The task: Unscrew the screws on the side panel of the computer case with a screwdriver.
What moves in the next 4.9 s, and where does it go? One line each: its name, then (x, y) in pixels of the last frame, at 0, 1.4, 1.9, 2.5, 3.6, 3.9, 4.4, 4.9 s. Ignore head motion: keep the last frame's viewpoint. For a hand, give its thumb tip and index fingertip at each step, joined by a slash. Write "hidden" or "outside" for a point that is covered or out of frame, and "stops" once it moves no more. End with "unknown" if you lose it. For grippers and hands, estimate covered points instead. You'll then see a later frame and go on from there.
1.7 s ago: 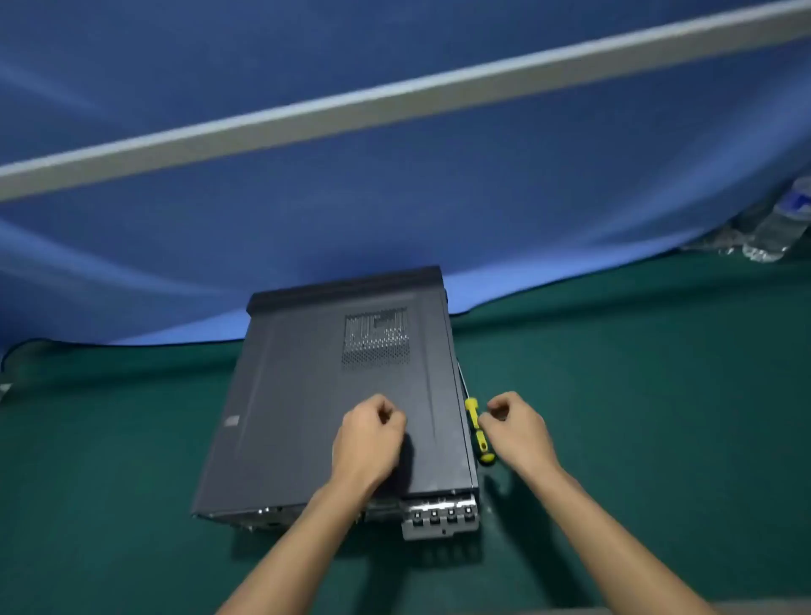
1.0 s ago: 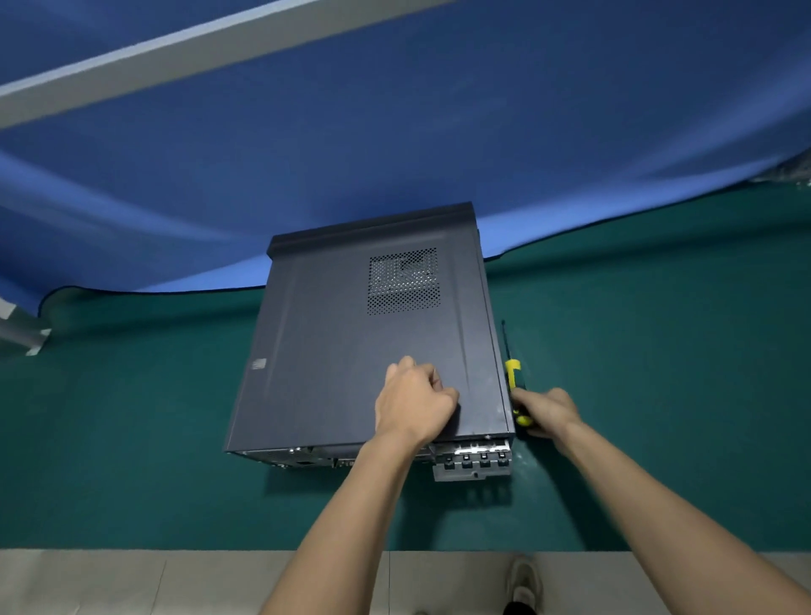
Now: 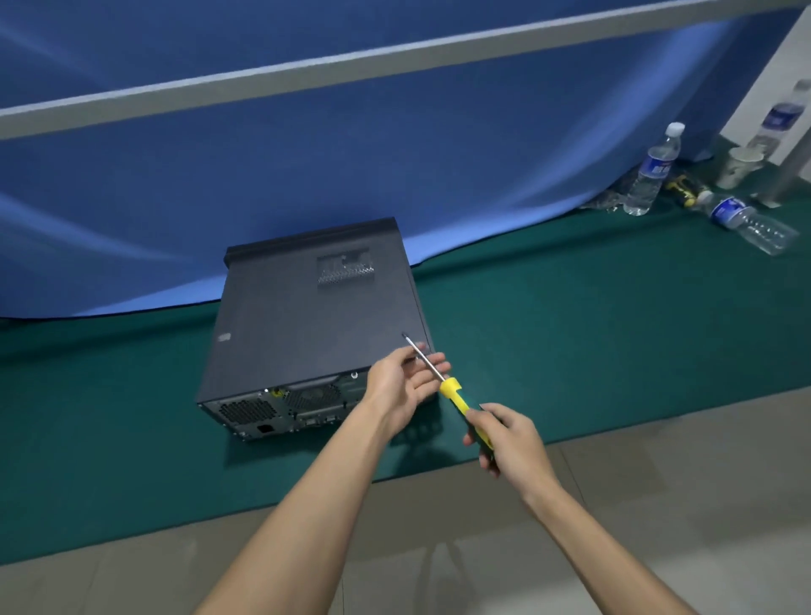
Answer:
yellow and green screwdriver: (450, 388) (453, 427) (449, 428) (442, 426) (441, 424) (433, 416) (432, 418) (437, 422)
left hand: (416, 352)/(428, 349) (423, 369)/(434, 371) (422, 369)/(432, 370) (422, 368)/(429, 367) (419, 367)/(428, 368) (419, 365)/(429, 370) (432, 378)/(439, 387) (429, 382)/(440, 394)
right hand: (468, 410)/(463, 424) (468, 445)/(453, 459) (467, 445)/(449, 458) (453, 447)/(430, 457) (450, 439)/(423, 456) (439, 420)/(427, 444) (433, 419)/(416, 448) (434, 423)/(414, 449)

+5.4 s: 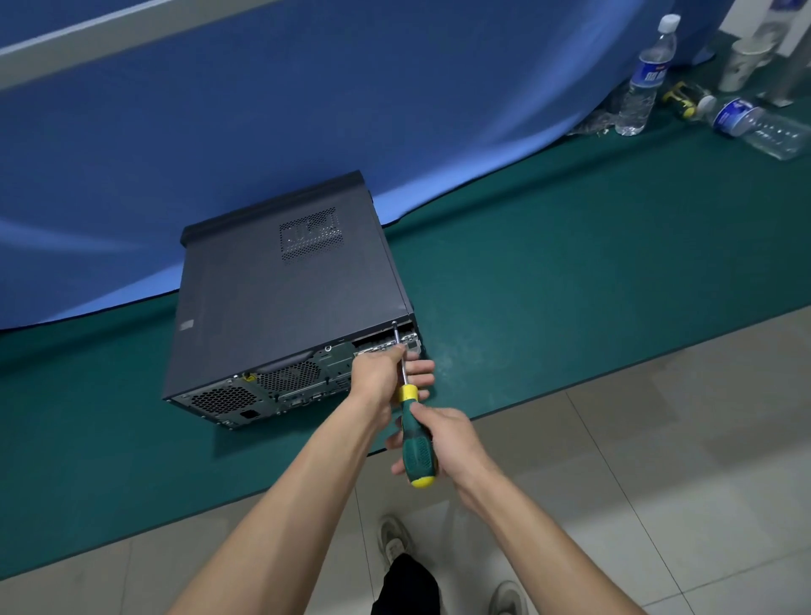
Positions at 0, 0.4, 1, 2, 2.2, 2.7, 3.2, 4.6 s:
yellow and green screwdriver: (408, 393) (409, 388) (414, 385) (406, 378) (409, 386) (417, 385) (417, 386) (473, 326)
small silver screw: (394, 323) (395, 324) (395, 325) (395, 326) (393, 326) (394, 326) (395, 326) (408, 253)
left hand: (404, 346)/(418, 359) (405, 345)/(419, 352) (417, 354)/(419, 360) (401, 354)/(407, 359) (413, 365)/(412, 367) (412, 361)/(414, 361) (414, 360)/(424, 358) (399, 295)/(407, 304)
right hand: (406, 402)/(397, 427) (399, 398)/(396, 429) (404, 388)/(397, 421) (398, 389)/(392, 408) (393, 409)/(408, 424) (415, 390)/(409, 415) (414, 398)/(408, 411) (461, 336)/(495, 357)

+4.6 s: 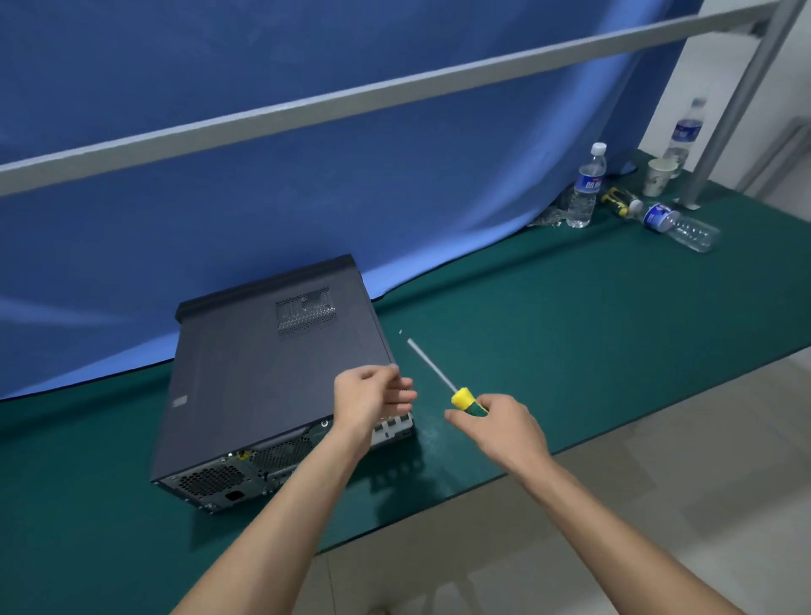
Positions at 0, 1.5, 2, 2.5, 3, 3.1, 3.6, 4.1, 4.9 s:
yellow and green screwdriver: (463, 398) (415, 331) (401, 340) (413, 308) (313, 389) (283, 423) (241, 526) (246, 535) (239, 537)
small silver screw: (402, 332) hidden (391, 350) (382, 326) hidden hidden hidden hidden hidden
left hand: (394, 370)/(402, 378) (355, 327)/(351, 330) (352, 325)/(348, 329) (350, 327)/(346, 327) (261, 408)/(284, 391) (240, 432)/(260, 411) (213, 489)/(232, 466) (226, 464)/(240, 460) (226, 463)/(241, 457)
right hand: (452, 407)/(483, 427) (407, 333)/(412, 344) (393, 346)/(399, 354) (403, 308)/(402, 321) (309, 387)/(309, 415) (278, 419)/(276, 446) (240, 518)/(229, 551) (246, 529)/(231, 562) (240, 529)/(221, 568)

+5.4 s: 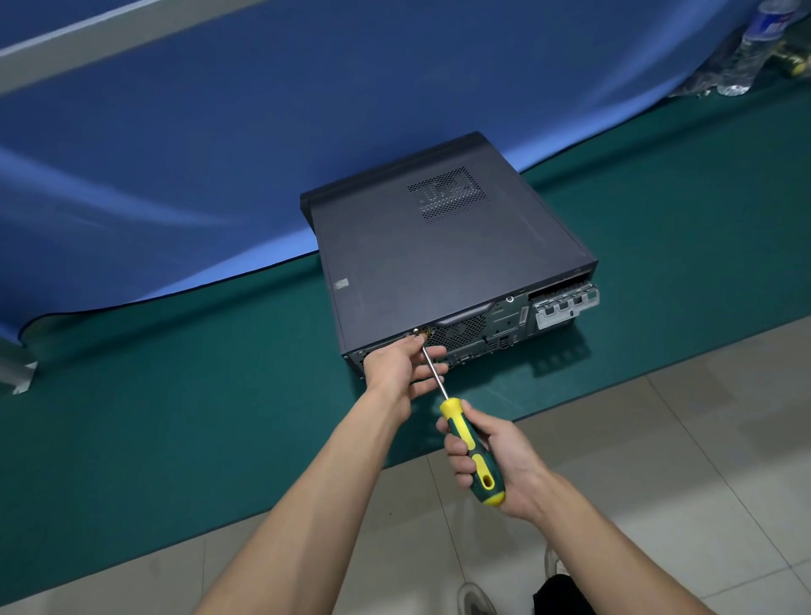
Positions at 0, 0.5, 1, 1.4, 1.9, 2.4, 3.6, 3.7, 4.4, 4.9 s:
left hand: (421, 339)/(429, 339) (423, 338)/(430, 337) (417, 338)/(430, 335) (435, 338)/(434, 350) (436, 348)/(442, 360) (440, 355)/(443, 364) (437, 359)/(442, 371) (433, 361)/(441, 373) (434, 356)/(445, 370) (424, 334)/(428, 340)
right hand: (452, 400)/(434, 431) (449, 395)/(434, 418) (442, 392)/(435, 427) (440, 397)/(448, 431) (435, 415)/(448, 429) (431, 412)/(441, 429) (428, 413)/(436, 429) (422, 410)/(428, 434) (432, 426)/(437, 437) (445, 414)/(470, 417)

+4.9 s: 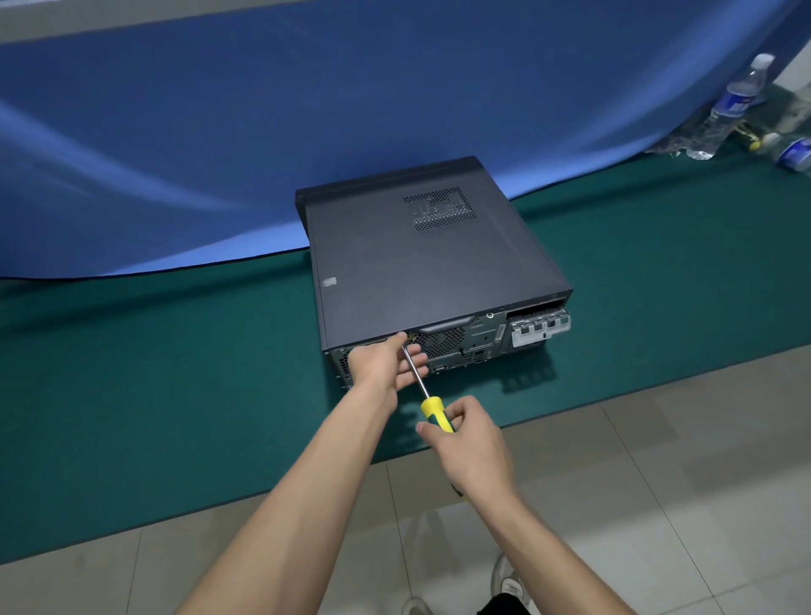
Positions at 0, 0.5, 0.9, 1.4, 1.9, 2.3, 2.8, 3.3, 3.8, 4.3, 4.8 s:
yellow and green screwdriver: (432, 407) (449, 401) (486, 373) (551, 242) (582, 229) (549, 252) (521, 260) (578, 219) (508, 299) (412, 429) (422, 418)
small silver screw: (402, 336) (402, 337) (448, 302) (515, 252) (558, 236) (534, 254) (510, 271) (537, 229) hidden hidden hidden
left hand: (407, 339)/(410, 345) (407, 341)/(410, 343) (391, 319)/(395, 321) (515, 251)/(514, 255) (500, 215)/(495, 224) (491, 227)/(491, 228) (492, 227)/(490, 230) (490, 223)/(491, 228) (459, 284)/(478, 281) (381, 378)/(386, 369) (404, 355)/(411, 349)
right hand: (419, 417)/(443, 422) (447, 412)/(459, 402) (481, 381)/(496, 386) (517, 245)/(523, 260) (557, 230)/(562, 240) (532, 253)/(543, 263) (511, 260)/(521, 270) (569, 217)/(559, 229) (503, 300)/(499, 312) (415, 428)/(405, 447) (426, 417)/(412, 434)

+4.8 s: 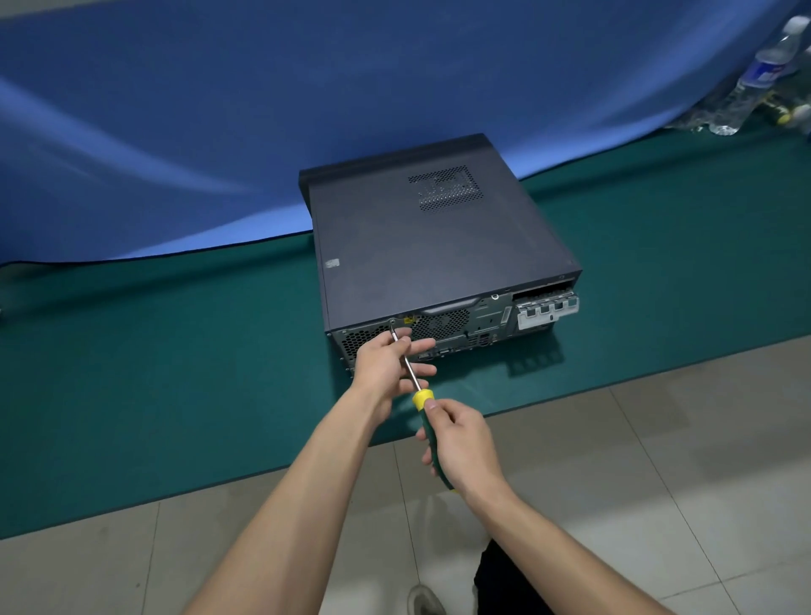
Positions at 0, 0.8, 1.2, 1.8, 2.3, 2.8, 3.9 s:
left hand: (406, 337)/(413, 330) (407, 333)/(413, 326) (402, 331)/(409, 328) (415, 346)/(408, 361) (417, 355)/(416, 364) (410, 354)/(431, 363) (398, 352)/(416, 367)
right hand: (427, 398)/(413, 415) (431, 392)/(413, 408) (414, 384)/(392, 406) (397, 383)/(409, 404) (393, 405)/(407, 421) (393, 415)/(407, 421) (408, 408)/(402, 414)

